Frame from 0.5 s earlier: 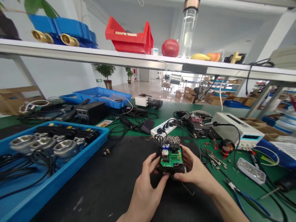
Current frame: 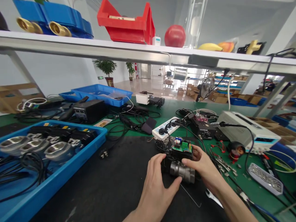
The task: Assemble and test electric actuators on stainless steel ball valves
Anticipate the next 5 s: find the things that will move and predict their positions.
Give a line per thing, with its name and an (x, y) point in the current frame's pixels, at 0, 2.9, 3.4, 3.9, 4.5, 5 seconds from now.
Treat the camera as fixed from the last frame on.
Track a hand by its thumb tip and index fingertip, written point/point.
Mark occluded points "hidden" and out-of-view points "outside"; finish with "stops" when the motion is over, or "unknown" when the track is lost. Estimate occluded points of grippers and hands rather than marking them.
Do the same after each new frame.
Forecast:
open electric actuator with green circuit board on steel ball valve: (181, 157) (155, 160) stops
thin silver hex key: (191, 197) (191, 197) (191, 197) (191, 173) (180, 164) (179, 169)
left hand: (176, 178)/(167, 157) (152, 175)/(156, 145) (151, 179)/(154, 146) stops

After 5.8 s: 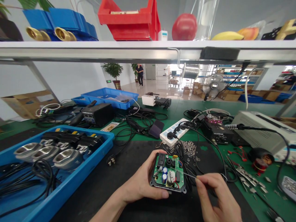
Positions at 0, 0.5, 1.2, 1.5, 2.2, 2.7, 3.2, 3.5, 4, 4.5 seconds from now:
left hand: (168, 201)/(167, 155) (167, 202)/(167, 154) (168, 201)/(168, 155) (169, 201)/(168, 155) (168, 203)/(169, 154) (154, 134)/(152, 130) (162, 123)/(158, 120) (164, 123)/(160, 119) (156, 140)/(159, 135) (175, 191)/(162, 152)
right hand: (199, 183)/(199, 181) (199, 182)/(198, 182) (200, 185)/(198, 182) (199, 184)/(197, 183) (194, 181)/(195, 186) (195, 181)/(194, 185) unknown

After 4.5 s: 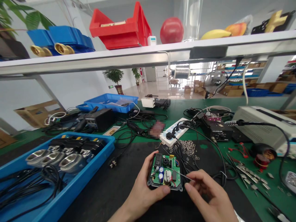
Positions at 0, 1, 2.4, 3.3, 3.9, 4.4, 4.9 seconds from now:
open electric actuator with green circuit board on steel ball valve: (165, 173) (154, 160) (154, 169) (150, 159) (160, 172) stops
thin silver hex key: (180, 175) (170, 154) (190, 151) hidden hidden hidden hidden
left hand: (169, 190)/(158, 153) (153, 165)/(153, 150) (150, 189)/(153, 151) (139, 157)/(151, 152) (152, 193)/(153, 153) (158, 164)/(161, 160) (158, 162)/(162, 160)
right hand: (187, 185)/(186, 180) (196, 178)/(191, 174) (188, 151)/(188, 161) (177, 170)/(173, 164) (162, 194)/(171, 153) (163, 192)/(170, 154) (163, 192)/(171, 153)

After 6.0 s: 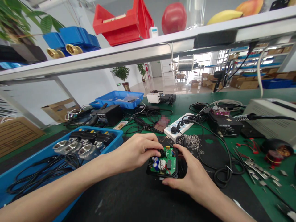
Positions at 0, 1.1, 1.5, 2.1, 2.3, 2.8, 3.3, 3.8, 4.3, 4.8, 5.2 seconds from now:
thin silver hex key: hidden (197, 155) (190, 162) (179, 162) stops
left hand: (161, 153)/(165, 152) (165, 183)/(158, 145) (168, 184)/(160, 146) (168, 184)/(160, 146) (168, 184)/(160, 146) (169, 183)/(161, 147) (168, 183)/(160, 147) stops
right hand: (166, 181)/(174, 146) (210, 171)/(204, 155) (204, 168)/(202, 164) (193, 170)/(191, 165) (193, 170)/(191, 166) (193, 168)/(190, 165) (193, 167)/(190, 165) (197, 170)/(189, 166) (197, 170)/(188, 166) (195, 170)/(188, 163) (194, 169)/(189, 164)

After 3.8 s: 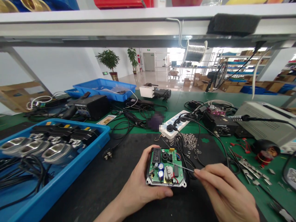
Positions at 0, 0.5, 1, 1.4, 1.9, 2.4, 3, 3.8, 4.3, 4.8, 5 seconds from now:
right hand: (203, 177)/(196, 172) (203, 176)/(193, 172) (201, 176)/(195, 169) (201, 176)/(196, 170) (202, 176)/(195, 171) (194, 171)/(193, 175) (196, 182)/(195, 178) (202, 182)/(194, 175) (196, 174)/(203, 175) (210, 181)/(194, 172) (208, 189)/(194, 174)

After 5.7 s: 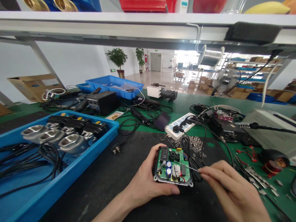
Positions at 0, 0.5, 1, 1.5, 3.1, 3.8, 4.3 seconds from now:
thin silver hex key: (188, 167) (188, 167) (189, 167) (189, 168) (188, 167) (201, 175) hidden
left hand: (179, 195)/(167, 148) (179, 196)/(168, 149) (179, 196)/(167, 148) (179, 194)/(167, 148) (178, 194)/(167, 149) (177, 192)/(165, 148) (173, 189)/(162, 147)
right hand: (208, 178)/(200, 173) (201, 170)/(198, 179) (213, 190)/(204, 177) (219, 188)/(206, 178) (202, 169)/(210, 186) (222, 189)/(222, 193) unknown

